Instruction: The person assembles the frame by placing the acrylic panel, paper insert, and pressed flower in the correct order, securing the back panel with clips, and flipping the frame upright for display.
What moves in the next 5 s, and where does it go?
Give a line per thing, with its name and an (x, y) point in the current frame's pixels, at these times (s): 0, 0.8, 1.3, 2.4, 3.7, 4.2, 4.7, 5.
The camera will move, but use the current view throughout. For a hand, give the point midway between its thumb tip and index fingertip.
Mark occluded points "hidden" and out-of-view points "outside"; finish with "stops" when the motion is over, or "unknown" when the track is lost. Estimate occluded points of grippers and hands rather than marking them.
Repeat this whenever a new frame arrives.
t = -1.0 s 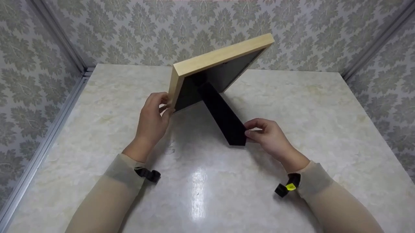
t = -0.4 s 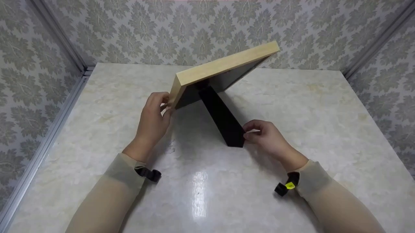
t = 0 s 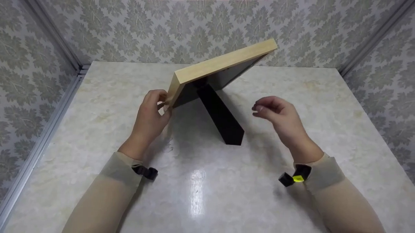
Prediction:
wooden picture frame with pressed flowers: (213, 76) (214, 77) (219, 78) (235, 96) (236, 97) (238, 97) (244, 88) (243, 83)
left hand: (166, 100) (168, 103) (177, 111) (209, 143) (198, 91) (199, 91) (193, 94) (188, 99)
right hand: (252, 105) (269, 43) (271, 35) (265, 29) (281, 89) (284, 89) (306, 68) (304, 54)

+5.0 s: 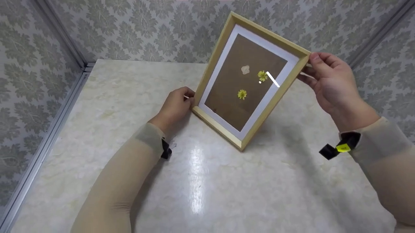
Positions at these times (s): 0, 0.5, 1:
left hand: (191, 97) (190, 106) (196, 115)
right hand: (304, 55) (293, 35) (290, 28)

